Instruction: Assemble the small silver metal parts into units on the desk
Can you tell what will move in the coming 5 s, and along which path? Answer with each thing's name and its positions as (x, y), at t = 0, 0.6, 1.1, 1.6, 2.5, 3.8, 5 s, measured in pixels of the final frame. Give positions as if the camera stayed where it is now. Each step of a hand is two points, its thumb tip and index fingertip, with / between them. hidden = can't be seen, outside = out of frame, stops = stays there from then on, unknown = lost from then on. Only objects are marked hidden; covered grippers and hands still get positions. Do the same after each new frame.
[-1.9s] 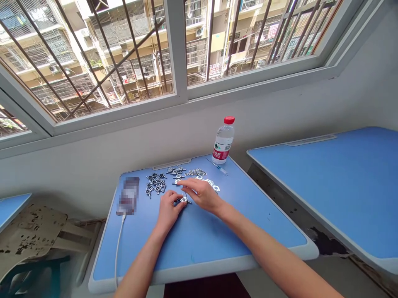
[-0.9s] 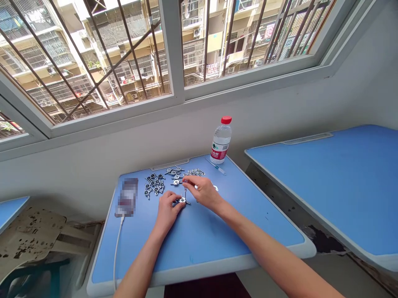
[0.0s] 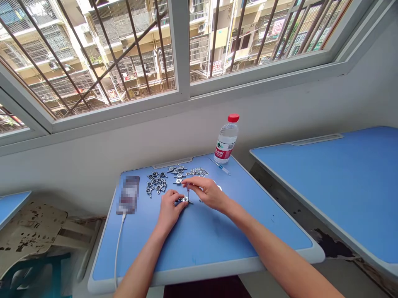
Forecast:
right hand: (189, 185)/(180, 184) (188, 184)/(183, 185) (188, 182)/(186, 187) (189, 182)/(190, 189) (188, 183)/(185, 185) (187, 185)/(181, 186) (187, 183)/(185, 185)

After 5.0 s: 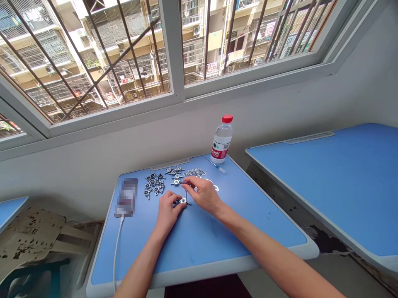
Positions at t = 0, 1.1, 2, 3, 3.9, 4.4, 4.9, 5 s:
right hand: (184, 183)/(182, 186) (185, 185)/(181, 187) (183, 187)/(175, 186) (181, 187)/(171, 183) (181, 189)/(173, 191) (182, 188)/(174, 192) (185, 184)/(179, 183) (187, 182)/(182, 182)

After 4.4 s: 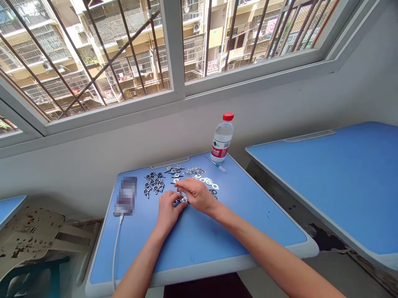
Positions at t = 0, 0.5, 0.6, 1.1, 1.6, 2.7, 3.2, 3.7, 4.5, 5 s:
left hand: (184, 202)/(183, 202) (184, 202)/(184, 200) (184, 202)/(184, 200) (183, 203)/(184, 200) (183, 202)/(184, 200) (174, 207)/(184, 197) (184, 202)/(184, 199) (185, 200)/(184, 197) stops
right hand: (181, 187)/(174, 191) (185, 182)/(178, 182) (187, 180)/(182, 180) (186, 183)/(179, 185) (184, 184)/(180, 189) (184, 185)/(180, 184) (185, 182)/(181, 182) (186, 181)/(181, 178) (184, 185)/(177, 182) (185, 183)/(178, 180)

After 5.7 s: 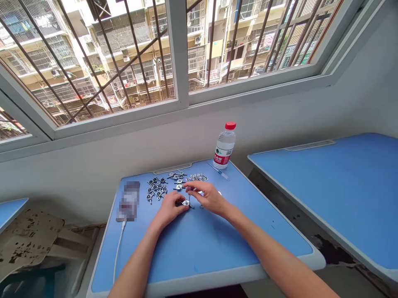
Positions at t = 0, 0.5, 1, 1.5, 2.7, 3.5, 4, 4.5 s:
left hand: (187, 207)/(186, 205) (187, 206)/(186, 205) (187, 206)/(186, 205) (187, 206)/(186, 205) (184, 206)/(190, 197) (185, 205)/(187, 197) (183, 204)/(186, 202) (181, 199)/(180, 203)
right hand: (189, 191)/(183, 188) (190, 189)/(187, 190) (190, 189)/(187, 190) (190, 189)/(183, 185) (193, 203)/(193, 205) (193, 202)/(195, 205) (193, 201)/(192, 203) (188, 205)/(188, 206)

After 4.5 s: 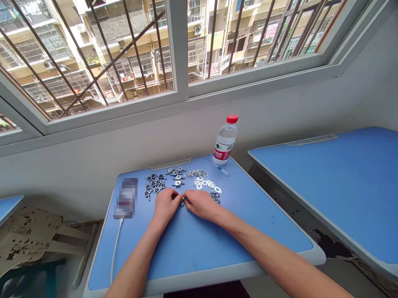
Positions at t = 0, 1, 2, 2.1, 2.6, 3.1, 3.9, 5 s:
left hand: (180, 195)/(179, 199) (175, 201)/(187, 193) (181, 202)/(177, 204) (181, 202)/(177, 204) (179, 200)/(177, 205) (179, 202)/(178, 209) (178, 203)/(183, 208) (175, 197)/(180, 196)
right hand: (187, 201)/(187, 202) (189, 199)/(187, 203) (190, 199)/(190, 202) (190, 199)/(190, 202) (189, 197)/(184, 196) (186, 202)/(186, 201) (189, 206)/(186, 207) (185, 202)/(182, 194)

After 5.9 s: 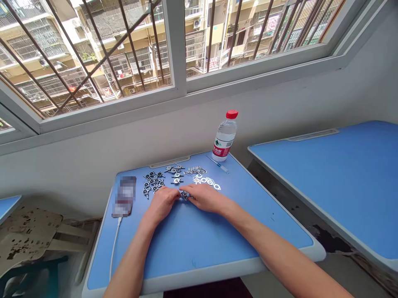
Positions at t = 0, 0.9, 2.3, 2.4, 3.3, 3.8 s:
right hand: (191, 197)/(180, 192) (190, 196)/(185, 193) (192, 195)/(189, 196) (190, 198)/(188, 196) (186, 202)/(187, 199) (192, 196)/(180, 191)

